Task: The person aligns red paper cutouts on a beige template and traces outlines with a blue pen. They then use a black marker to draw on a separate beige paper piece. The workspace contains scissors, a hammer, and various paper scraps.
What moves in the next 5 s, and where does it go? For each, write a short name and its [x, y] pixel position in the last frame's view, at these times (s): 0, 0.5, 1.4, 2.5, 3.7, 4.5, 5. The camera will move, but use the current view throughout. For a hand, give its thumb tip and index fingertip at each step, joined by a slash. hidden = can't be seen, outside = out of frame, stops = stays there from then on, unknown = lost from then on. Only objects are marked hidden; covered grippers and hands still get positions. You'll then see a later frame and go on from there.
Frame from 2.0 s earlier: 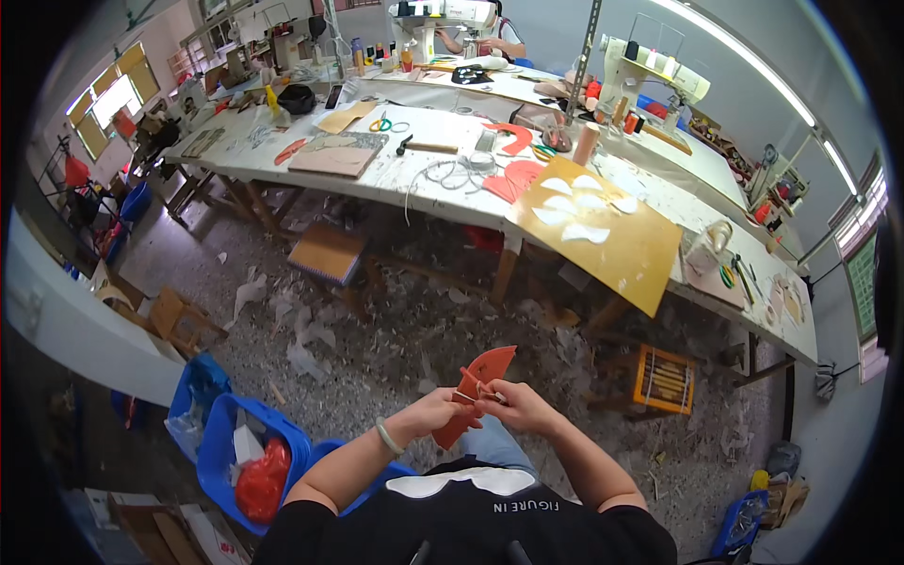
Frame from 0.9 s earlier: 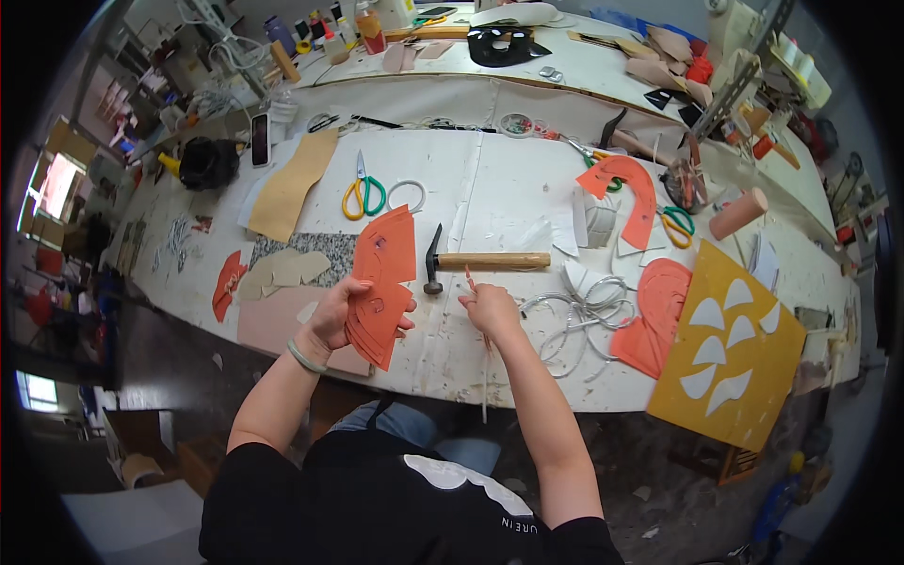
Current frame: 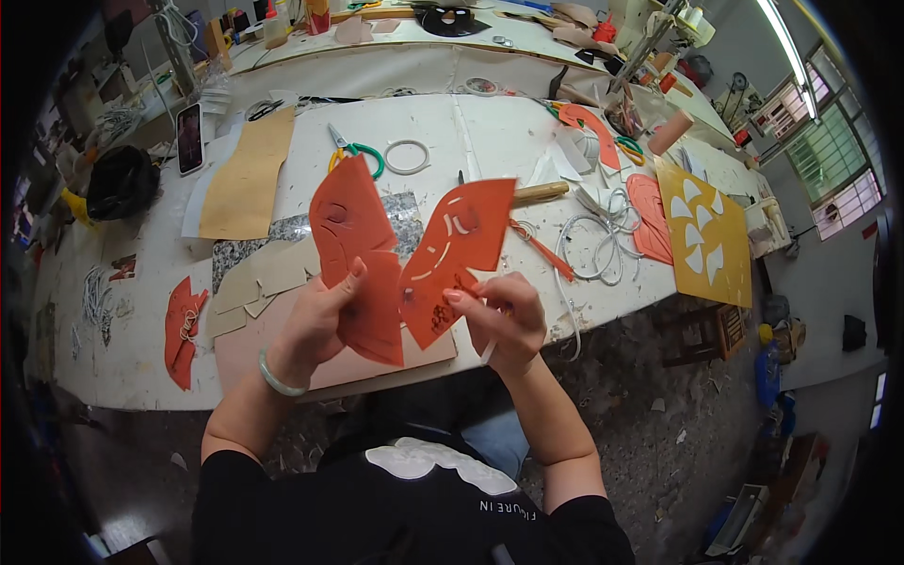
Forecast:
stack of red paper cutouts: [356, 257] [366, 300] [340, 296] [404, 234] [425, 242] [428, 248] [418, 247]
red paper cutout with black writing: [452, 258] [440, 325] [415, 323] [448, 260] [482, 267] [470, 279] [508, 286]
left hand: [363, 265]/[386, 256] [395, 347]/[400, 298] [332, 311]/[350, 292] [407, 251]/[408, 244] [417, 251]/[428, 249] [424, 249]/[439, 250] [421, 237]/[433, 240]
right hand: [458, 295]/[452, 293] [469, 311]/[463, 271] [446, 309]/[437, 292] [471, 249]/[472, 234] [504, 255]/[501, 242] [487, 264]/[477, 247] [520, 263]/[504, 245]

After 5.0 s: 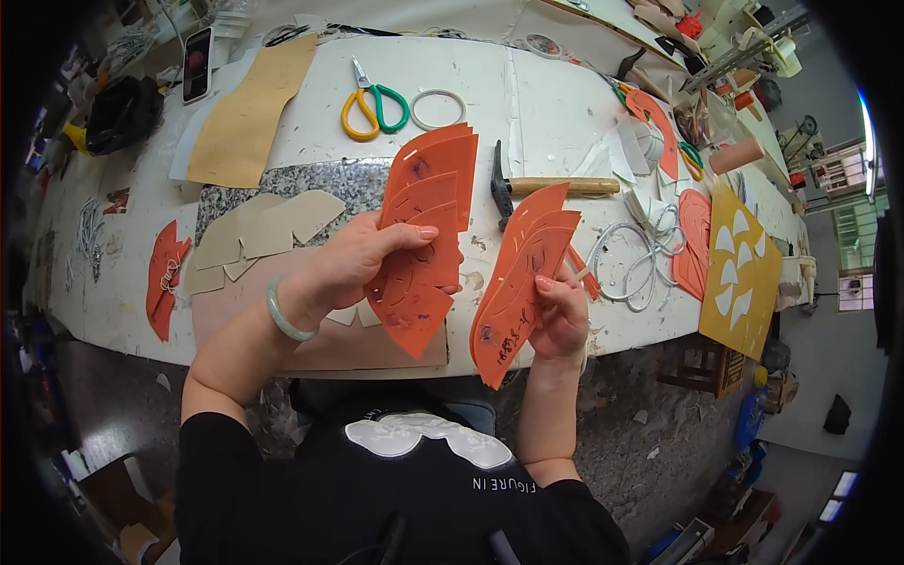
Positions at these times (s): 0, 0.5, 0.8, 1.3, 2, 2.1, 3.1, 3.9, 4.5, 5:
stack of red paper cutouts: [425, 233] [440, 234] [431, 228] [437, 221] [430, 208] [429, 208] [425, 227] [457, 256] [430, 187] [424, 176]
red paper cutout with black writing: [523, 299] [490, 284] [512, 292] [521, 300] [509, 293] [519, 303] hidden hidden hidden hidden
blue-tipped pen: hidden hidden hidden hidden hidden hidden hidden [517, 385] [588, 384] hidden
left hand: [429, 228]/[444, 229] [415, 208]/[444, 220] [417, 214]/[440, 222] [435, 232]/[447, 220] [441, 237]/[448, 216] [440, 236]/[446, 214] [416, 206]/[443, 235] [434, 265]/[444, 244] [418, 229]/[436, 195] [435, 217]/[452, 183]
right hand: [544, 277]/[530, 248] [501, 273]/[504, 254] [527, 282]/[530, 250] [540, 298]/[534, 258] [530, 289]/[522, 258] [535, 290]/[527, 255] [565, 271]/[571, 246] [494, 337]/[482, 326] [545, 340]/[541, 332] [597, 296]/[606, 262]

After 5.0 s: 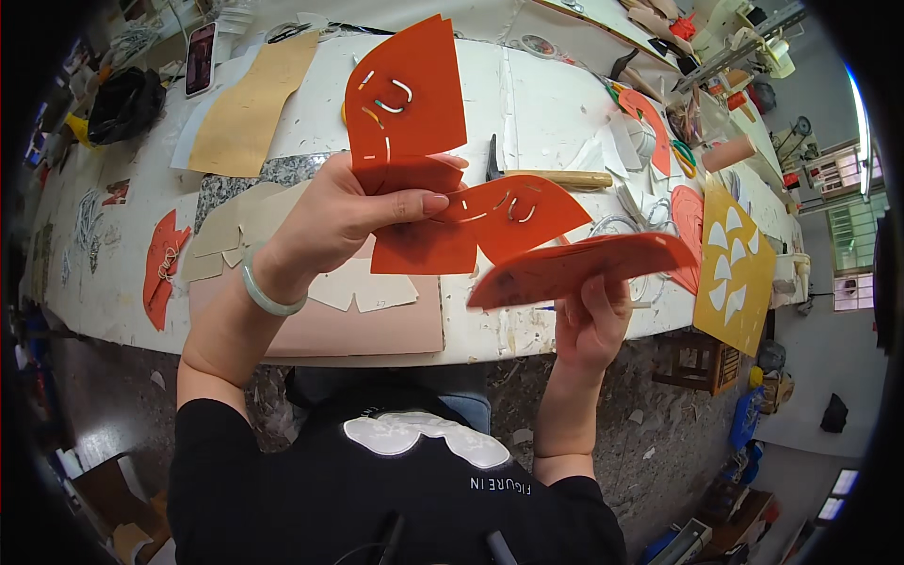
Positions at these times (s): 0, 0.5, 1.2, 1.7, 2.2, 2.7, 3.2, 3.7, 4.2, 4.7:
stack of red paper cutouts: [424, 162] [457, 193] [480, 179] [525, 88] [521, 107] stops
red paper cutout with black writing: hidden [513, 247] [507, 233] [616, 189] [434, 234] [355, 279] [352, 273] [341, 263] [343, 248] [361, 241]
left hand: [435, 195]/[452, 166] [448, 212]/[467, 191] [452, 213]/[474, 206] [525, 92]/[519, 88] [394, 236]/[414, 216] [335, 303]/[325, 258] [350, 324]/[344, 293] [353, 330]/[359, 305] [350, 331]/[359, 308] [343, 331]/[337, 296]
right hand: [592, 280]/[600, 248] [527, 247]/[526, 231] [528, 227]/[534, 212] [640, 214]/[634, 212] [496, 244]/[492, 231] [407, 295]/[413, 267] [408, 298]/[413, 269] [412, 301]/[422, 284] [409, 301]/[421, 286] [413, 308]/[429, 303]

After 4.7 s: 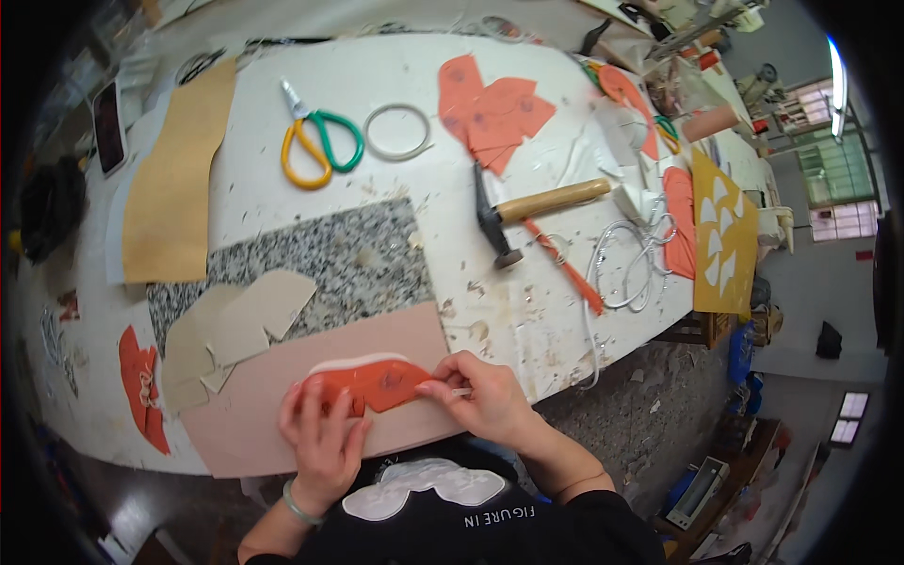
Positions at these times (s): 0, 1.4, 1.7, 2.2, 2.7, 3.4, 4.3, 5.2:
stack of red paper cutouts: [492, 112] [492, 112] [492, 112] [492, 112] [483, 119] [491, 120] [401, 171] [401, 171]
red paper cutout with black writing: [367, 386] [508, 129] [492, 136] [488, 127] [396, 170] [396, 170] hidden hidden
beige notched piece: [364, 366] [451, 335] [391, 359] [394, 357] [394, 360] [388, 359] [385, 365] [383, 365]
blue-tipped pen: hidden hidden hidden [543, 133] hidden hidden [529, 79] [517, 85]
left hand: [357, 423]/[341, 395] [425, 387]/[405, 325] [386, 389]/[381, 328] [381, 399]/[382, 333] [382, 403]/[383, 339] [381, 404]/[374, 333] stops
right hand: [426, 389]/[441, 376] [484, 292]/[477, 277] [504, 172]/[526, 133] [511, 147]/[523, 137] [518, 138]/[535, 106] [514, 122]/[521, 85] [514, 110]/[523, 90] [502, 120]/[508, 94]

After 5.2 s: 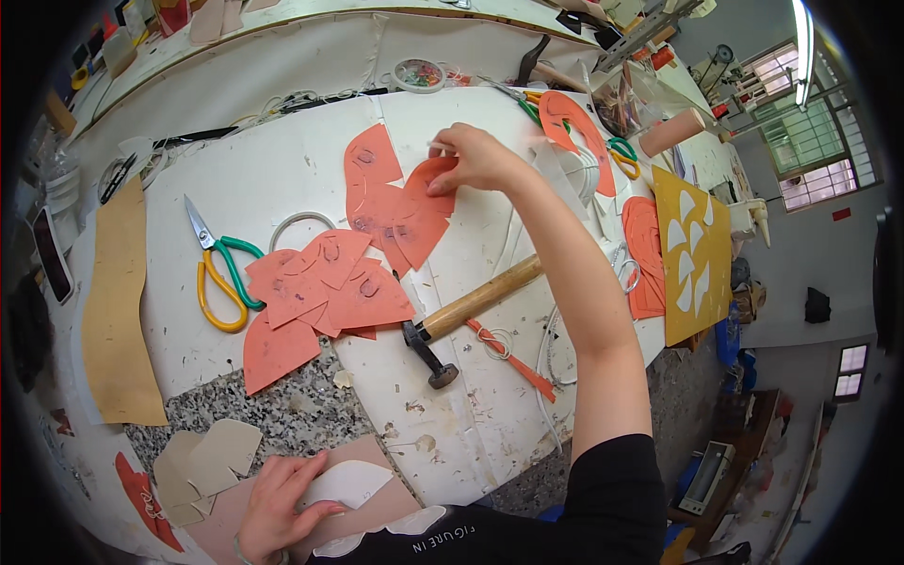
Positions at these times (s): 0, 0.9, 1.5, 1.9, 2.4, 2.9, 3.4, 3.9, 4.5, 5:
red paper cutout with curved slits: [424, 209] [463, 167] [338, 503] [372, 457] [325, 502] stops
beige notched piece: [340, 486] [348, 518] [286, 511] [327, 499] [316, 481] hidden hidden hidden hidden hidden
blue-tipped pen: [442, 147] [543, 154] hidden hidden hidden [393, 499] [415, 537] [420, 544] [424, 543] [426, 539]
left hand: [343, 514]/[321, 457] [318, 520]/[341, 498] [275, 526]/[246, 505] [325, 522]/[289, 501] outside [334, 525]/[306, 504] [335, 527]/[309, 507] [337, 530]/[320, 514] [340, 530]/[324, 513] [355, 541]/[340, 515]
right hand: [428, 194]/[433, 157] [505, 168]/[502, 154] [379, 498]/[367, 467] [420, 472]/[412, 440] [372, 506]/[362, 482] [369, 499]/[377, 482] [399, 511]/[381, 500] [401, 512]/[386, 503] [403, 511]/[387, 501] [403, 513]/[391, 498]

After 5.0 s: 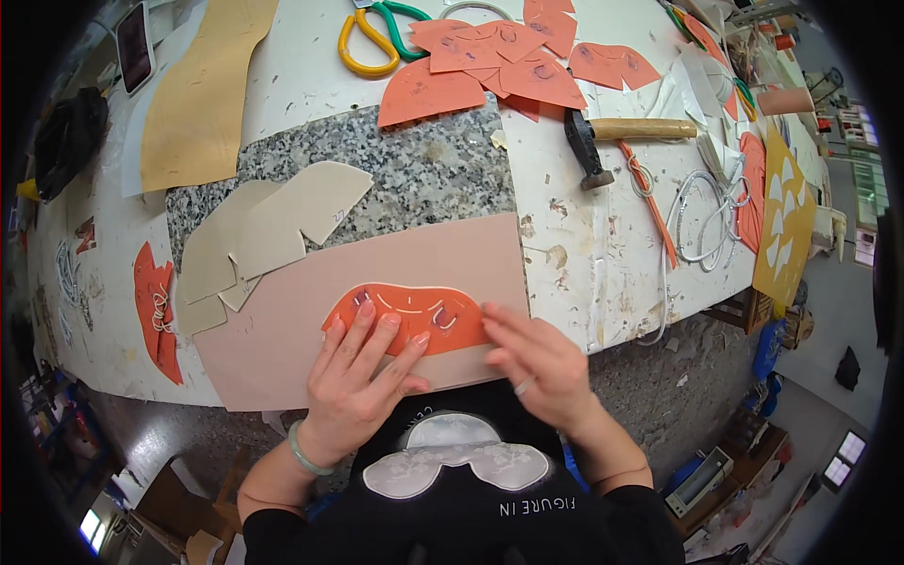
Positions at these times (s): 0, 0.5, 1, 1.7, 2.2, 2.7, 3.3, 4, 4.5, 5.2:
red paper cutout with curved slits: [407, 316] [388, 303] [373, 300] [385, 303] [403, 303] [402, 303] [404, 308] outside outside [425, 264]
beige notched piece: [302, 212] [302, 212] [302, 212] [302, 212] [302, 212] [302, 212] [302, 212] [309, 196] [306, 210] [403, 322]
blue-tipped pen: [524, 387] [415, 301] [407, 279] [424, 286] [482, 325] [501, 317] [480, 286] outside outside [537, 223]
left hand: [419, 385]/[418, 339] [441, 401]/[420, 332] [447, 400]/[421, 332] [443, 398]/[420, 332] [441, 397]/[424, 331] [440, 396]/[420, 330] [403, 349]/[370, 298] [298, 205]/[246, 163] [296, 226]/[276, 198] [345, 272]/[346, 226]
right hand: [504, 346]/[498, 321] [405, 305]/[398, 288] [378, 294]/[383, 287] [404, 290]/[403, 282] [452, 322]/[451, 313] [464, 322]/[463, 315] [440, 319]/[453, 290] outside outside [500, 228]/[504, 209]

